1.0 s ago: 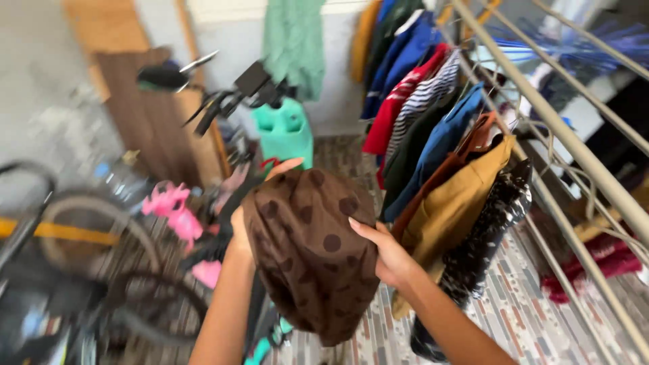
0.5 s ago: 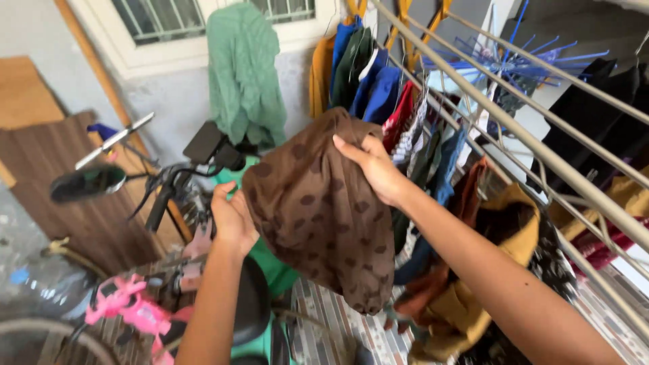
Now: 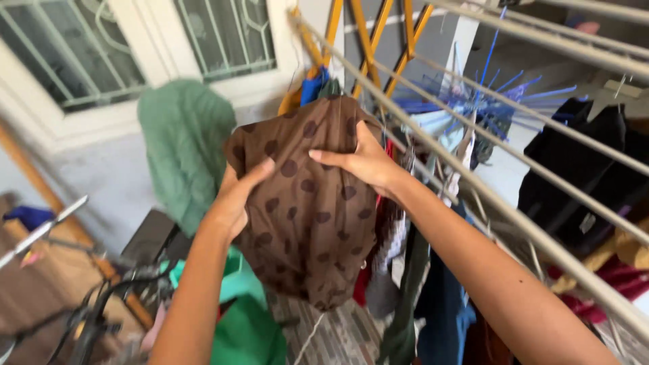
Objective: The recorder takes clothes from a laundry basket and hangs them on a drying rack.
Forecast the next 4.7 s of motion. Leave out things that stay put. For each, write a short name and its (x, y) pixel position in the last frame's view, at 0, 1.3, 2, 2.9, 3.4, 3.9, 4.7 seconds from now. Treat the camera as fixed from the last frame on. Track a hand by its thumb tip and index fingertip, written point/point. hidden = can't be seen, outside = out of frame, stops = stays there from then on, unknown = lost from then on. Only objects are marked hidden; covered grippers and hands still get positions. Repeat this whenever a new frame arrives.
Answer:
brown polka-dot garment: (306, 198) outside (358, 11) (362, 41) (367, 46) (382, 38) (379, 36)
left hand: (268, 165)/(251, 144) outside outside outside (367, 34)/(365, 39) (389, 2)/outside (354, 51)/(358, 40)
right hand: (314, 154)/(353, 121) (382, 42)/outside (416, 21)/(418, 19) (419, 30)/(424, 34) (380, 31)/(399, 43) outside (380, 43)/(399, 51)

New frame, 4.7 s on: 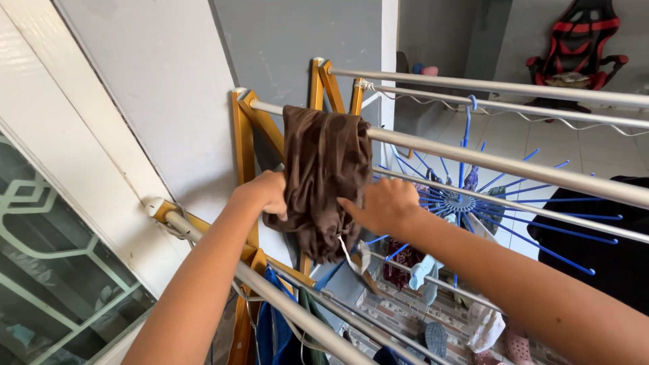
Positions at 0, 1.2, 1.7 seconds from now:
brown polka-dot garment: (322, 180) (323, 181) (342, 197)
left hand: (285, 216)/(278, 188) (303, 163)/(263, 117) (347, 123)/(339, 108)
right hand: (342, 202)/(378, 200) (378, 153)/(372, 163) (361, 145)/(363, 132)

